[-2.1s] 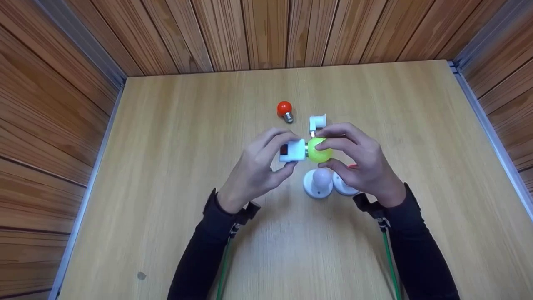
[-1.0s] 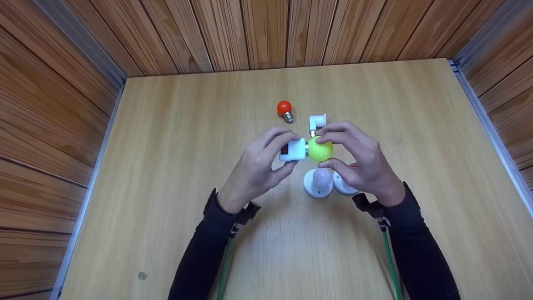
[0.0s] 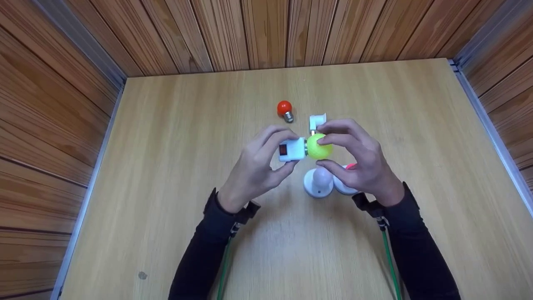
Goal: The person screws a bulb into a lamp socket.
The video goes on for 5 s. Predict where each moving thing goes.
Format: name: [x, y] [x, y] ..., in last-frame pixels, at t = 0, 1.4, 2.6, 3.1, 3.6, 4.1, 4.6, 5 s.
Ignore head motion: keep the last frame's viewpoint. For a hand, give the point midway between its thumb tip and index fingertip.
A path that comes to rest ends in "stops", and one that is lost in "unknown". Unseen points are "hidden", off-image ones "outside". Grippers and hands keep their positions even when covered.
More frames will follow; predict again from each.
yellow-green light bulb: [319, 147] [316, 155] [313, 153] [309, 147] [306, 149] [303, 156] [300, 165] [297, 175]
white plug-in socket with red switch: [292, 149] [296, 164] [294, 163] [293, 159] [291, 159] [290, 166] [291, 174] [295, 186]
left hand: [301, 148] [305, 161] [304, 161] [301, 155] [299, 157] [298, 164] [296, 172] [296, 181]
right hand: [322, 150] [322, 162] [323, 158] [320, 150] [321, 151] [339, 134] [337, 122] [332, 120]

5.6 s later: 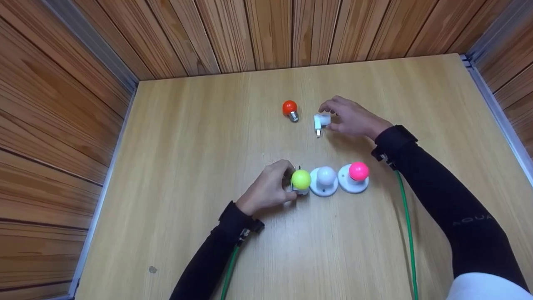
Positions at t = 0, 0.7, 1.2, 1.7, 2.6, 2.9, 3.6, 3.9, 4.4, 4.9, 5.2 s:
red-orange light bulb: [290, 109] [290, 109] [290, 109] [290, 109] [290, 112] [289, 111] [278, 105] [273, 110] [274, 122] stops
white angled plug-in lamp socket: [321, 121] [323, 119] [322, 120] [323, 118] [324, 117] [328, 113] [352, 101] [375, 106] [381, 112] [363, 117] [350, 118]
left hand: [301, 186] [291, 175] [285, 135] [293, 111] [295, 113] [293, 111] [282, 104] [278, 109] [278, 121] stops
right hand: [328, 120] [325, 121] [324, 121] [321, 120] [323, 119] [326, 115] [356, 99] [378, 102] [387, 106] [366, 110] [354, 116]

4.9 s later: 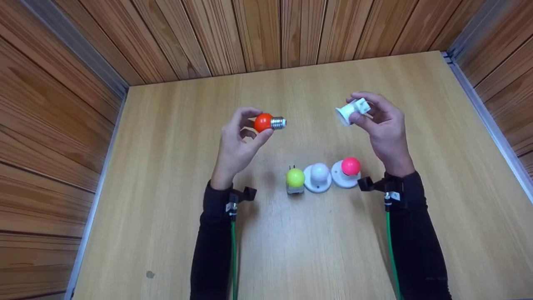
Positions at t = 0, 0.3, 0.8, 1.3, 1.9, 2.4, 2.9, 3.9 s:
red-orange light bulb: [266, 122] [266, 121] [271, 123] [276, 124] [280, 126] [286, 128] stops
white angled plug-in lamp socket: [352, 110] [342, 113] [330, 115] [323, 122] [315, 127] stops
left hand: [270, 122] [271, 122] [278, 123] [281, 124] [287, 127] [293, 129] stops
right hand: [356, 105] [344, 112] [334, 115] [328, 122] [318, 129] stops

